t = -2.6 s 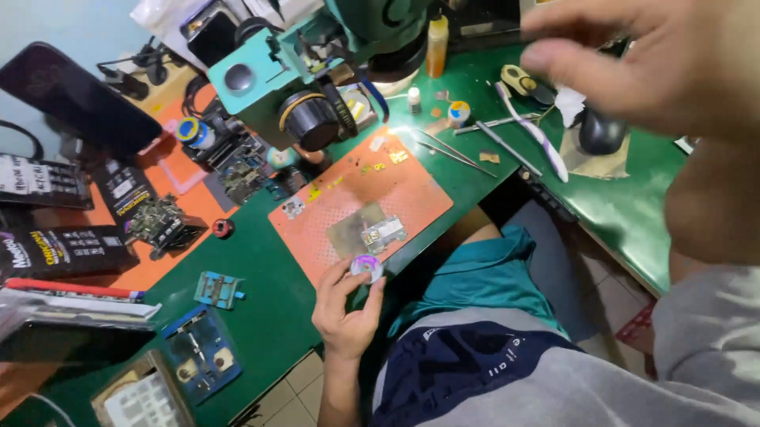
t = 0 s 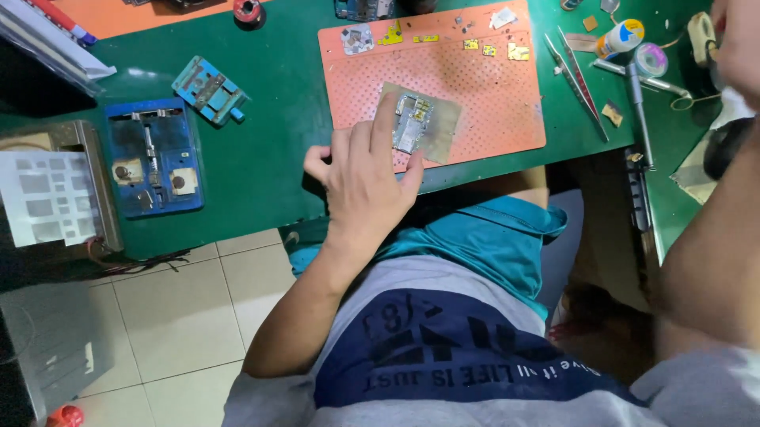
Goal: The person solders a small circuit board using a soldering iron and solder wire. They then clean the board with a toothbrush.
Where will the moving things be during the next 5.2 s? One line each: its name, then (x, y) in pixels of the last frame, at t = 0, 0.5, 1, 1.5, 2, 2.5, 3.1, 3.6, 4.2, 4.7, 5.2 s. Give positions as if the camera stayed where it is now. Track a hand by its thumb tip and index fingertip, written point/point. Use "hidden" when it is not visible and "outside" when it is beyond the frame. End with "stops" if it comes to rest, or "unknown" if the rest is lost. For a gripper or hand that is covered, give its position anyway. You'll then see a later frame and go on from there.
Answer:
purple and white toothbrush: hidden (475, 160) (457, 166) (460, 164) (456, 157) (459, 148) (447, 149) (444, 140) (461, 152) (451, 157) (449, 159)
left hand: (417, 152)/(391, 95) (410, 150)/(380, 93) (421, 150)/(355, 98) (416, 149)/(344, 95) (413, 147)/(344, 95) (417, 149)/(357, 95) (416, 147)/(357, 92) (413, 144)/(353, 89) (414, 145)/(352, 86) (414, 143)/(356, 84) (412, 143)/(360, 87)
right hand: (730, 42)/(710, 50) (494, 200)/(488, 167) (475, 207)/(466, 173) (478, 205)/(469, 170) (473, 205)/(464, 165) (474, 197)/(467, 153) (464, 196)/(455, 160) (459, 186)/(451, 155) (472, 192)/(464, 161) (466, 205)/(458, 175) (464, 202)/(456, 171)

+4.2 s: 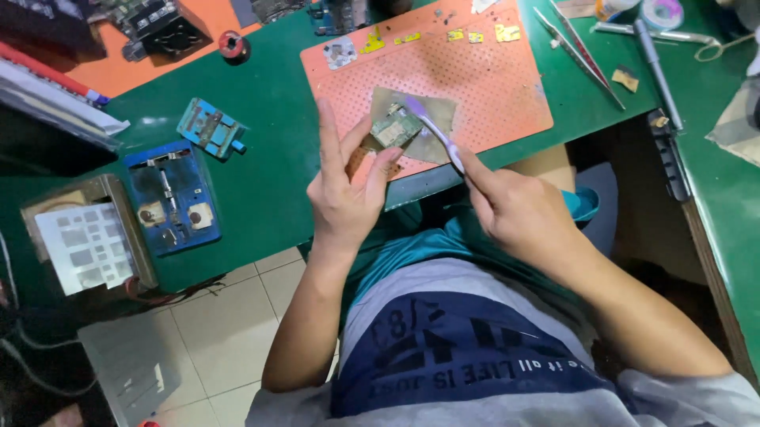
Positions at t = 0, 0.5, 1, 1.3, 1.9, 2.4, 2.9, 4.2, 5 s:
purple and white toothbrush: (449, 145) (440, 151) (436, 154) (425, 146) (431, 141) (487, 149) (446, 140) (440, 164) (567, 144)
right hand: (469, 184)/(458, 152) (467, 197)/(454, 168) (463, 195)/(449, 165) (449, 188)/(436, 162) (458, 187)/(444, 156) (512, 202)/(502, 167) (470, 185)/(459, 156) (465, 209)/(453, 177) (576, 196)/(582, 165)

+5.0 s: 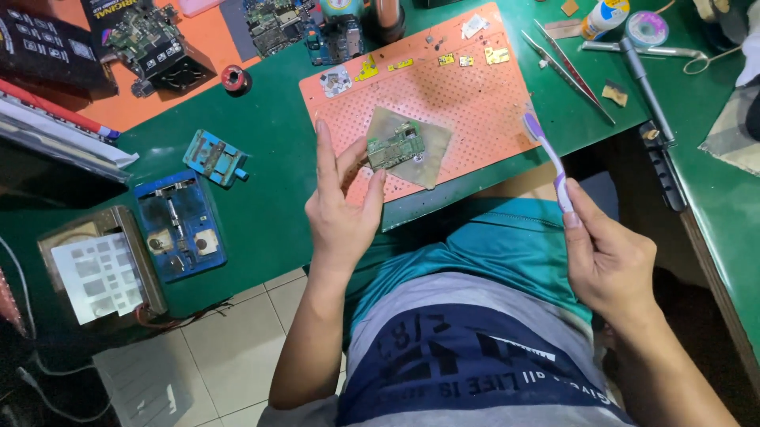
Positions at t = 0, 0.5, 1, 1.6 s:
small green circuit board: (394, 147) (410, 150) (429, 159) (433, 163)
purple and white toothbrush: (558, 170) (720, 67) (739, 55) (739, 55)
crumpled white cloth: (750, 62) (750, 62) outside outside
left hand: (383, 174)/(322, 131) (404, 180)/(339, 126) (394, 177)/(333, 131) (398, 181)/(432, 120)
right hand: (573, 217)/(577, 187) (692, 118)/(715, 105) outside outside

